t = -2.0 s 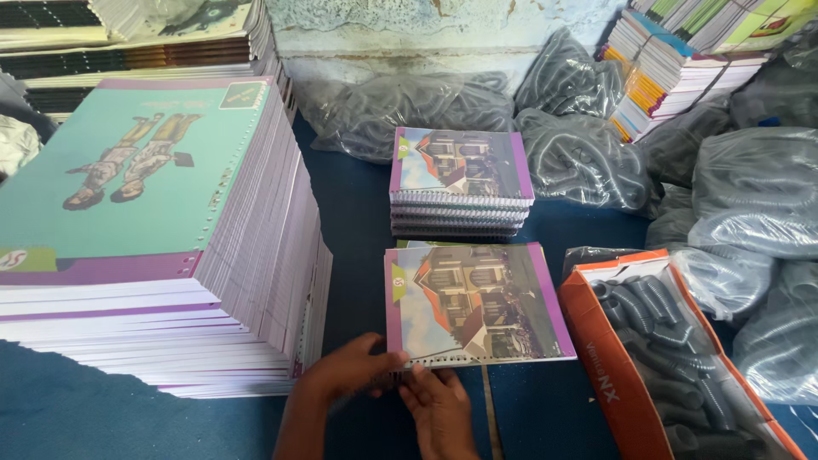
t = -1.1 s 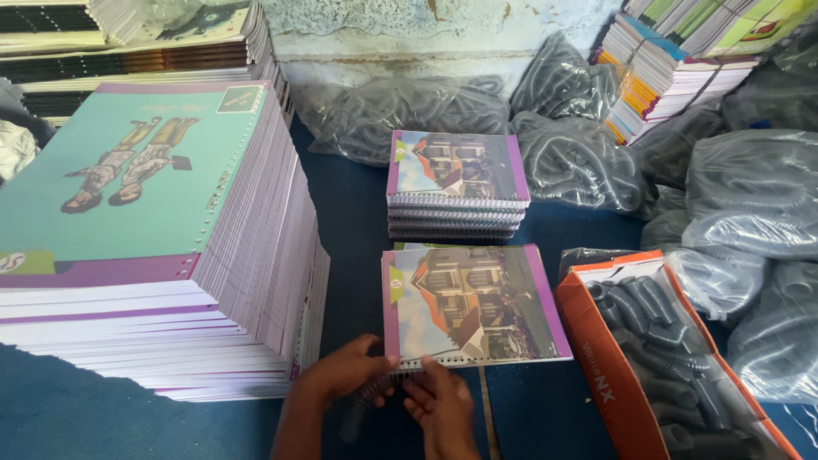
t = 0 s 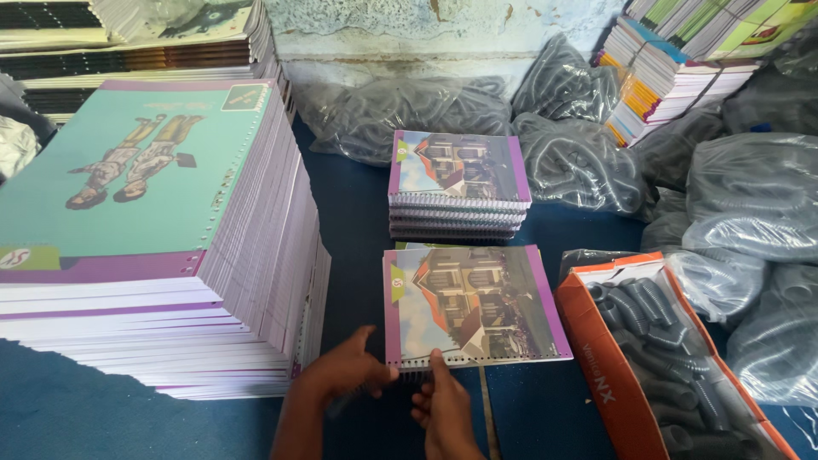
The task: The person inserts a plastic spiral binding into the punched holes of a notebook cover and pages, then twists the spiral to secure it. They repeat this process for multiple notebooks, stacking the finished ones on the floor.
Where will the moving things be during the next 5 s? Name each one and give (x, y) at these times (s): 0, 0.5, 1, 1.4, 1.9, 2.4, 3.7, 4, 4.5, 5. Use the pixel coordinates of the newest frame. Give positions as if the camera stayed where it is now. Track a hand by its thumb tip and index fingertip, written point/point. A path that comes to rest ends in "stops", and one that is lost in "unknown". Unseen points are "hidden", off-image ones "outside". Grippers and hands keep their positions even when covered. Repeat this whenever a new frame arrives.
left hand: (392, 377)/(367, 335) (397, 385)/(376, 325) (400, 359)/(374, 338) (398, 375)/(370, 330) (400, 367)/(376, 338) (404, 353)/(385, 346) (398, 357)/(394, 368) (393, 356)/(398, 364) (396, 352)/(394, 367) (400, 361)/(388, 374)
right hand: (438, 353)/(423, 377) (441, 358)/(424, 364) (430, 357)/(422, 357) (433, 351)/(422, 359) (429, 357)/(424, 362) (442, 370)/(441, 376) (441, 357)/(428, 355) (431, 370)/(437, 360) (428, 368)/(434, 354) (437, 356)/(433, 363)

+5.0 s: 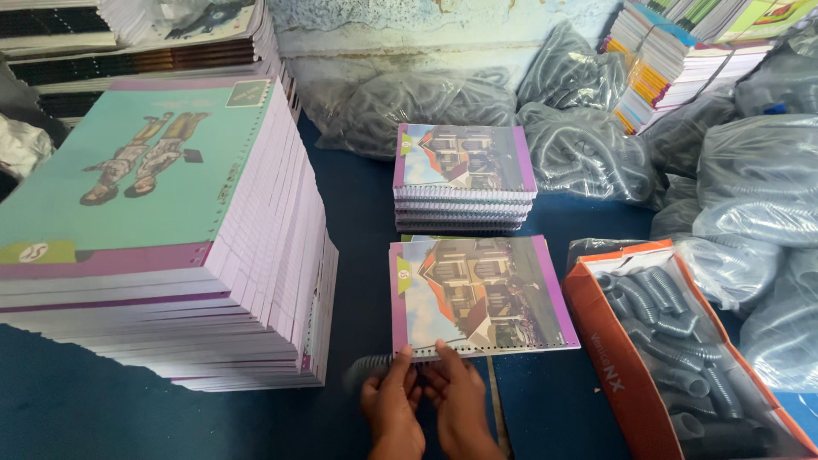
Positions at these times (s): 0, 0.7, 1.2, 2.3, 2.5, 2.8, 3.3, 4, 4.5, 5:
left hand: (406, 352)/(394, 365) (399, 359)/(401, 356) (406, 349)/(401, 361) (408, 353)/(390, 361) (395, 341)/(404, 360) (402, 349)/(390, 358) (401, 341)/(400, 357) (399, 361)/(387, 359) (400, 359)/(389, 358) (390, 338)/(396, 355)
right hand: (442, 346)/(439, 354) (457, 358)/(457, 364) (459, 351)/(447, 354) (443, 349)/(442, 349) (438, 353)/(446, 348) (446, 347)/(443, 357) (466, 354)/(456, 363) (464, 338)/(451, 363) (461, 340)/(449, 365) (445, 360)/(452, 339)

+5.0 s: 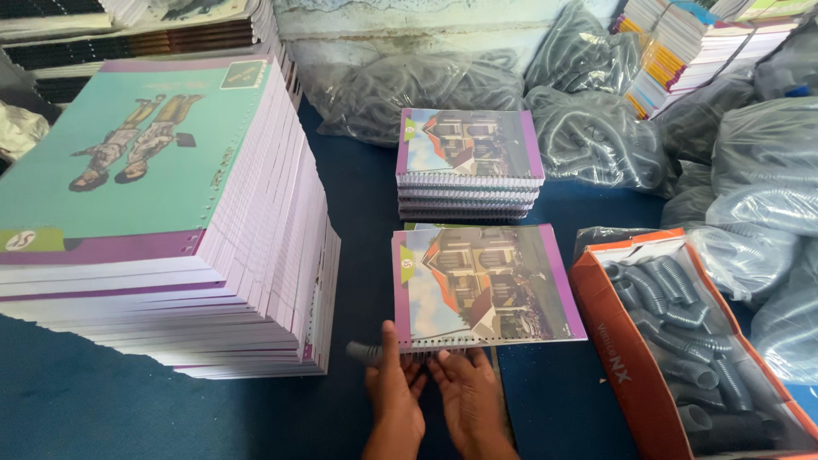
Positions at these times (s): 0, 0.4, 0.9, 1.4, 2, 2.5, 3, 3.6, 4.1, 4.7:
left hand: (391, 331)/(397, 348) (410, 351)/(393, 353) (404, 347)/(389, 349) (407, 339)/(403, 342) (400, 355)/(392, 353) (403, 330)/(407, 350) (410, 344)/(398, 354) (408, 342)/(388, 354) (407, 330)/(407, 349) (401, 353)/(394, 349)
right hand: (447, 354)/(454, 333) (450, 341)/(442, 340) (448, 332)/(451, 343) (472, 356)/(468, 355) (473, 338)/(462, 346) (452, 349)/(457, 327) (453, 340)/(447, 339) (462, 335)/(456, 342) (483, 352)/(476, 355) (478, 336)/(463, 347)

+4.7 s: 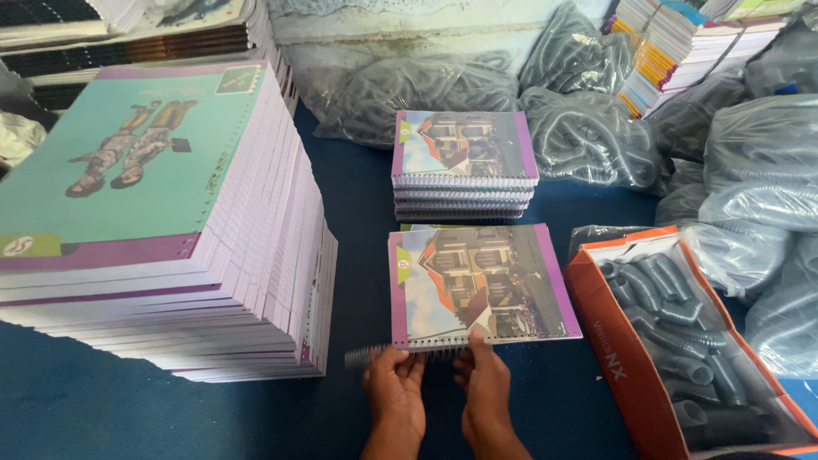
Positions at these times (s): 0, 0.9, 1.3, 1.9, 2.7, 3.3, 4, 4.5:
right hand: (477, 334)/(462, 344) (459, 340)/(451, 337) (451, 333)/(455, 343) (483, 351)/(480, 348) (485, 337)/(473, 352) (483, 332)/(463, 335) (459, 348)/(463, 327) (461, 331)/(460, 339)

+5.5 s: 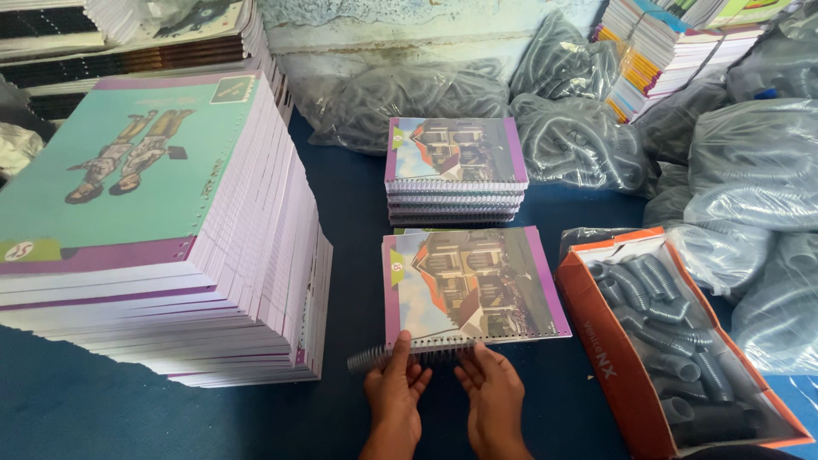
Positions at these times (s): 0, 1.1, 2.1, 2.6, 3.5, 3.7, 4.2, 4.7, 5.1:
left hand: (405, 334)/(407, 354) (402, 336)/(403, 347) (410, 349)/(396, 341) (396, 337)/(411, 347) (400, 335)/(398, 351) (400, 337)/(399, 349) (398, 346)/(391, 349) (407, 348)/(398, 346) (400, 337)/(407, 346)
right hand: (483, 348)/(474, 348) (468, 336)/(454, 332) (452, 334)/(453, 339) (443, 341)/(449, 338) (492, 343)/(486, 347) (490, 335)/(479, 344) (489, 326)/(473, 345) (466, 332)/(459, 345) (456, 344)/(458, 335)

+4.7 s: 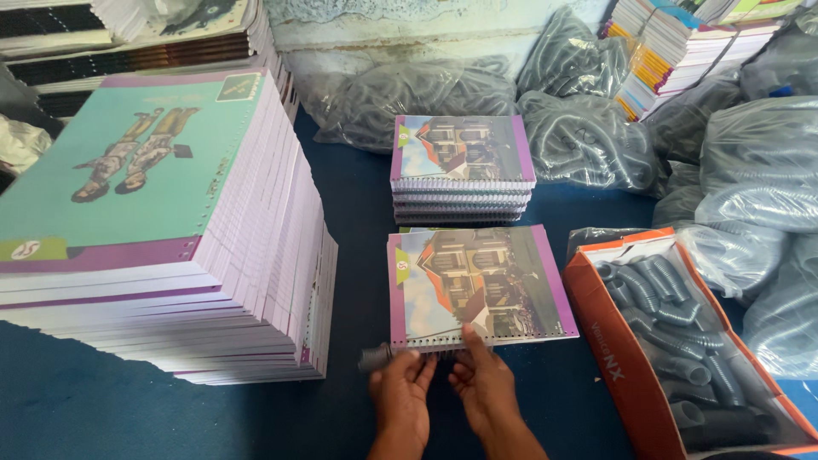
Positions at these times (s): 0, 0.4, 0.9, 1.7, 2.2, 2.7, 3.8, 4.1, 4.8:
left hand: (410, 347)/(402, 345) (403, 335)/(410, 345) (410, 335)/(411, 349) (395, 330)/(397, 350) (396, 336)/(394, 345) (401, 332)/(400, 350) (406, 340)/(403, 349) (406, 346)/(394, 347) (412, 339)/(406, 346)
right hand: (469, 331)/(463, 344) (460, 343)/(462, 335) (460, 346)/(461, 335) (496, 347)/(492, 346) (497, 325)/(483, 340) (466, 349)/(466, 331) (453, 346)/(450, 332) (448, 334)/(450, 347) (458, 332)/(455, 344)

